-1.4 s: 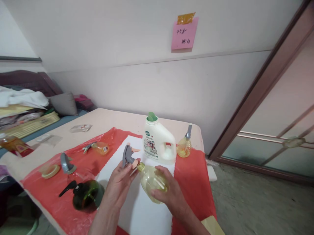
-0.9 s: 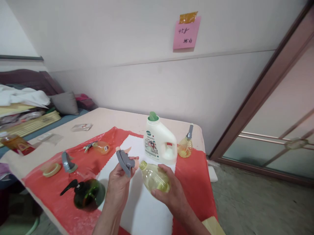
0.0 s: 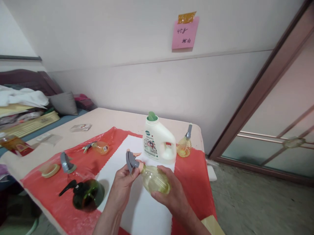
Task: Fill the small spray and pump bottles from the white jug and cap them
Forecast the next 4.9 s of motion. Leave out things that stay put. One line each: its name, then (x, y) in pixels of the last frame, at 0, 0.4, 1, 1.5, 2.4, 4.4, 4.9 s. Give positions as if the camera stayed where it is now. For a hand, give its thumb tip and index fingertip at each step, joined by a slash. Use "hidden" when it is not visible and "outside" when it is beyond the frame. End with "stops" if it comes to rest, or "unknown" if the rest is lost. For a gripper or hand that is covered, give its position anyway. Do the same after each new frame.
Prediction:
clear yellow spray bottle: (156, 181) (154, 185) (156, 200) (153, 193) (150, 187) hidden (194, 162)
grey and pink trigger spray head: (133, 162) (134, 160) (138, 160) (133, 161) (130, 156) hidden (200, 149)
left hand: (140, 166)/(142, 161) (139, 167)/(143, 162) (138, 167)/(145, 166) (137, 165)/(139, 163) (126, 160)/(137, 158) (154, 177)/(151, 168) (142, 172)/(142, 165)
right hand: (155, 192)/(158, 168) (154, 194)/(156, 170) (160, 177)/(144, 184) (162, 172)/(145, 176) (159, 174)/(143, 183) unknown

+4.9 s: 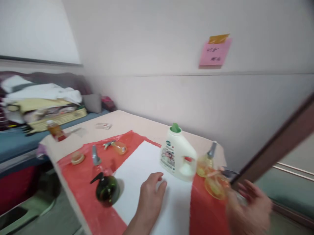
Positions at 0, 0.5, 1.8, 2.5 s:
dark green round bottle: (107, 189) hidden (153, 203) (157, 198)
black pump head with tube: (99, 178) hidden (138, 188) (140, 170)
left hand: (162, 181)/(162, 174) (111, 167)/(113, 163) (136, 172)/(129, 159) (152, 169)/(152, 174)

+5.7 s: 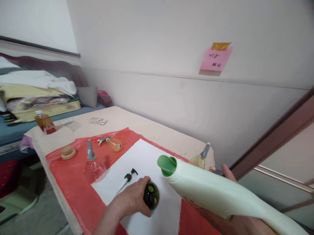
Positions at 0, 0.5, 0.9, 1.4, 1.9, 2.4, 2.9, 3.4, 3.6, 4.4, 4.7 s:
dark green round bottle: (151, 196) (158, 191) (160, 197) (162, 201) (163, 203) stops
white jug with green spout: hidden hidden hidden (245, 215) (248, 216) (253, 218) (254, 219) stops
left hand: (151, 216)/(152, 181) (159, 210)/(157, 179) (161, 218)/(160, 191) (162, 222)/(162, 193) (163, 226)/(162, 194) (163, 226)/(163, 194) (163, 226)/(163, 195) stops

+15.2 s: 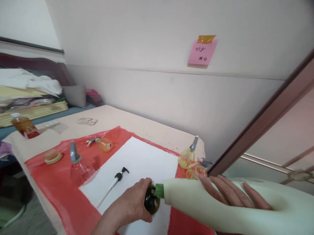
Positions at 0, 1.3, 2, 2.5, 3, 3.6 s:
dark green round bottle: (152, 200) (152, 200) (151, 195) (145, 190) (144, 202) (143, 201)
white jug with green spout: (235, 208) (236, 208) (233, 205) (217, 190) (168, 161) (160, 155)
left hand: (150, 225)/(152, 191) (150, 225)/(152, 191) (153, 216)/(152, 187) (147, 205)/(146, 174) (133, 205)/(138, 173) (120, 177)/(122, 175)
right hand: (220, 206)/(202, 182) (219, 205)/(201, 181) (210, 196)/(207, 171) (211, 198)/(207, 172) (159, 159)/(165, 154) (161, 190)/(169, 174)

